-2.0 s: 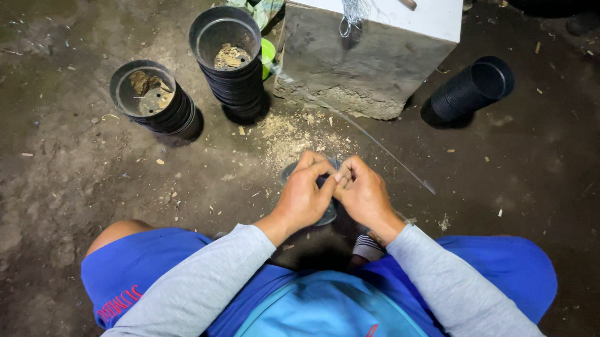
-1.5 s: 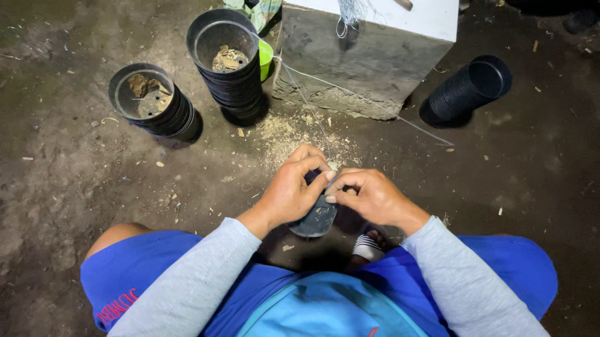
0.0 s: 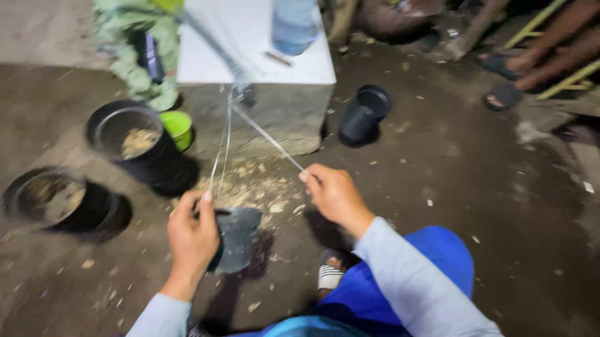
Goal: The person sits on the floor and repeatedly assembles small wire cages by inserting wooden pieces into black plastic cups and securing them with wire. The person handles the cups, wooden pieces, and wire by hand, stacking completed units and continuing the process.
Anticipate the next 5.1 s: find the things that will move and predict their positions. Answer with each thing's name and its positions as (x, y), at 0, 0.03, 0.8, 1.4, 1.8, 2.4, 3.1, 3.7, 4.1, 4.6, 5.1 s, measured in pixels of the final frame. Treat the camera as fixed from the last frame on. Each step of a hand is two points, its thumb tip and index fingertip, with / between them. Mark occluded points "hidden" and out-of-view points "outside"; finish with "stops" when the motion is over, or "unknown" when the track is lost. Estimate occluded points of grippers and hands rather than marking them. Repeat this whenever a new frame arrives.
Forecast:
black plastic pot with wood chips: (234, 240) (231, 239) (239, 241) (251, 241) (257, 245) (256, 240) (247, 240) (248, 248) (239, 252) (237, 248) (222, 229)
three-strand wire hanger: (230, 131) (225, 134) (210, 145) (226, 150) (234, 166) (213, 167) (199, 175) (203, 181) (197, 177) (201, 163) (202, 152)
left hand: (208, 195)/(209, 198) (203, 195)/(206, 198) (186, 197)/(197, 201) (242, 220)/(239, 210) (231, 227)/(236, 228) (248, 231)/(254, 224) (238, 224)/(244, 217) (236, 225)/(242, 220) (235, 222)/(240, 214) (235, 227)/(238, 218) (233, 236)/(236, 232)
right hand: (305, 178)/(307, 183) (301, 178)/(301, 183) (274, 186)/(266, 185) (271, 185)/(266, 189) (285, 172)/(279, 175) (267, 184)/(264, 181) (251, 213)/(249, 211) (248, 221)/(247, 216) (239, 229)/(240, 223) (246, 231)/(246, 224) (243, 239)/(242, 229)

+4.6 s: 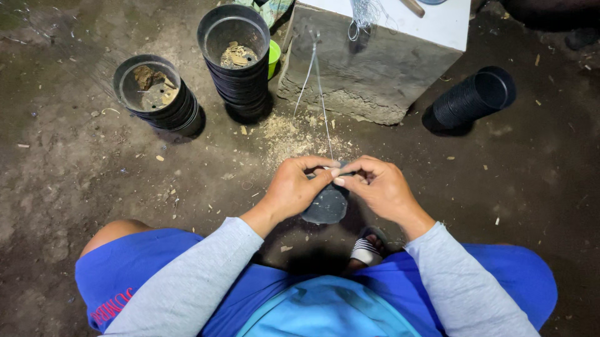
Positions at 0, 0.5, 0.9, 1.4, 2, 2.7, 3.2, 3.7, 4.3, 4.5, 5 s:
black plastic pot with wood chips: (325, 195) (321, 172) (327, 165) (323, 170) (321, 171) (318, 181) (313, 188) (318, 190) (322, 173) (307, 176) (254, 174)
three-strand wire hanger: (320, 94) (331, 80) (327, 76) (289, 85) (296, 74) (311, 76) (299, 87) (307, 87) (301, 86) (302, 115) (239, 141)
left hand: (334, 174)/(337, 166) (333, 183)/(335, 179) (337, 190)/(338, 180) (336, 192)/(334, 188) (335, 183)/(331, 174) (335, 176)/(336, 173) (332, 172)/(331, 171) (334, 172)/(333, 171) (323, 167)/(321, 165) (301, 159)/(300, 158) (243, 143)/(241, 146)
right hand: (339, 182)/(340, 175) (338, 189)/(340, 178) (342, 189)/(349, 178) (343, 192)/(346, 183) (340, 188)/(343, 175) (346, 181)/(345, 179) (333, 186)/(337, 187) (335, 193)/(336, 187) (353, 199)/(351, 165) (341, 192)/(336, 182) (284, 208)/(272, 184)

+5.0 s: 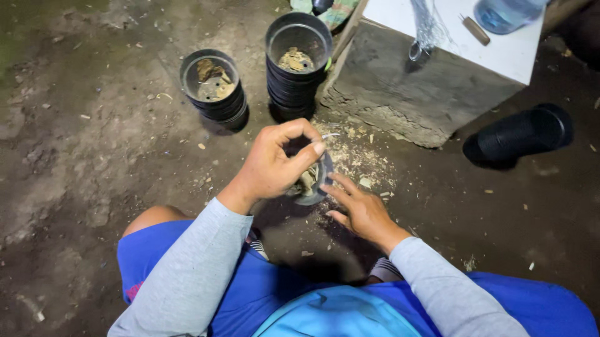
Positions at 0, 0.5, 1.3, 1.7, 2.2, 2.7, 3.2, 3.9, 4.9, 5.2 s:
black plastic pot with wood chips: (306, 176) (261, 142) (208, 80) stops
three-strand wire hanger: (317, 142) (175, 77) hidden hidden hidden hidden hidden hidden hidden hidden
three-strand wire hanger: hidden hidden hidden hidden hidden (457, 8) (507, 30) (365, 99) (315, 146) (336, 125)
left hand: (321, 145)/(317, 147) (166, 57)/(159, 58) (100, 22)/(65, 2) (127, 20)/outside (176, 30)/(152, 3) (231, 39)/(217, 21) (296, 68)/(287, 51) (381, 141)/(388, 143) (304, 84)/(312, 81) (337, 103)/(343, 104)
right hand: (330, 214)/(323, 187) (282, 172)/(275, 164) (210, 89)/(209, 88) (218, 106)/(205, 88) (442, 36)/(455, 15) (467, 54)/(473, 46) (496, 62)/(491, 65) (391, 177)/(381, 179) (333, 223)/(330, 229) (346, 200)/(344, 183)

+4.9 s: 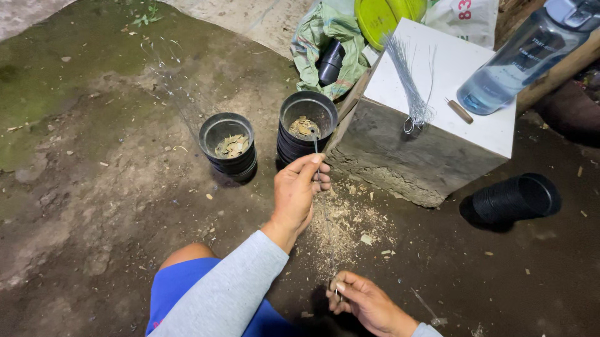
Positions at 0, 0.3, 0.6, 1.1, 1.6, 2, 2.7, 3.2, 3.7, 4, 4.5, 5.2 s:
three-strand wire hanger: (324, 211) (345, 195) (372, 210) (344, 225) (374, 252) (391, 211) (393, 222) (383, 235) (381, 239) (391, 234) (385, 245) (380, 249)
left hand: (317, 160)/(324, 157) (346, 177)/(351, 177) (383, 212)/(386, 205) (398, 230)/(403, 223) (406, 223)/(414, 212) (385, 216)/(384, 209) (379, 203)/(374, 191) (376, 204)/(377, 191) (377, 208)/(381, 192) (385, 215)/(391, 205) stops
right hand: (339, 285)/(336, 291) (351, 262)/(350, 245) (413, 225)/(416, 201) (412, 231)/(415, 222) (418, 217)/(425, 221) (461, 203)/(470, 192) (398, 228)/(393, 230) (391, 235)/(385, 238) (409, 234)/(404, 240) (391, 238)/(387, 243) (395, 237)/(384, 249) (384, 244)/(384, 252)

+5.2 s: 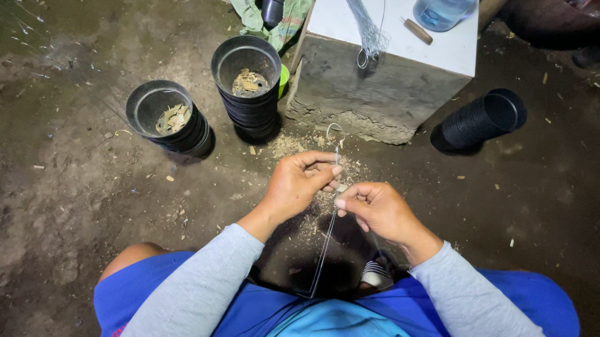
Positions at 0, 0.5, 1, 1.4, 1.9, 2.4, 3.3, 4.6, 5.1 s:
three-strand wire hanger: (336, 208) (345, 206) (341, 206) (333, 206) (325, 201) (326, 205) (330, 204) (319, 186) (374, 111)
left hand: (336, 171)/(339, 159) (332, 171)/(338, 154) (332, 168)/(336, 159) (327, 167)/(331, 156) (321, 166)/(317, 154) (320, 165)/(325, 156) (321, 162)/(331, 162) (301, 135)/(303, 125) (243, 107)/(242, 95)
right hand: (339, 201)/(341, 210) (352, 193)/(353, 203) (347, 198)/(349, 207) (349, 192)/(341, 199) (348, 190)/(337, 196) (354, 189)/(339, 194) (361, 193)/(344, 199) (332, 268)/(325, 265) (353, 208)/(344, 189)

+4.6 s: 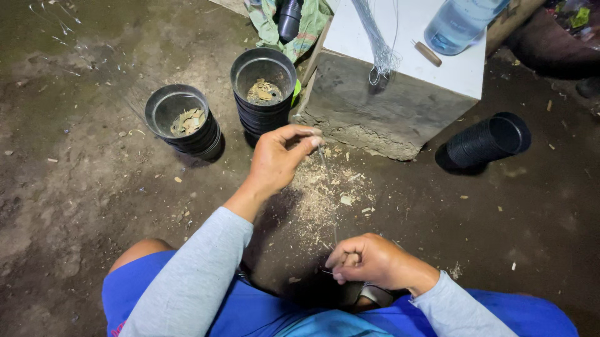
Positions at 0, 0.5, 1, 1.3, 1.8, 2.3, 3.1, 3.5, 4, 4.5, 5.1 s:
three-strand wire hanger: (331, 192) (387, 123) (420, 113) (414, 106) (369, 108) (359, 106) (347, 125) (359, 134) (354, 125) (356, 123) (350, 129)
black plastic pot with fine wood scraps: (263, 81) (263, 80) (260, 63) (326, 174) (348, 200) (342, 195) (345, 215) (356, 227) (355, 208) (348, 214) (350, 212)
left hand: (317, 142)/(319, 133) (262, 113)/(261, 101) (265, 97)/(261, 90) (310, 160)/(312, 154) (341, 189)/(345, 184) (344, 198)/(345, 190) (355, 204)/(352, 199) (364, 216)/(361, 211) (358, 218)/(360, 217) (360, 215)/(358, 208) (357, 207)/(359, 207)
right hand: (339, 272)/(332, 269) (362, 215)/(353, 196) (378, 198)/(379, 168) (386, 196)/(394, 168) (373, 188)/(377, 166) (363, 195)/(364, 175) (356, 214)/(356, 206) (364, 223)/(366, 212) (366, 223)/(370, 218) (363, 222)/(366, 210) (366, 220)/(369, 215)

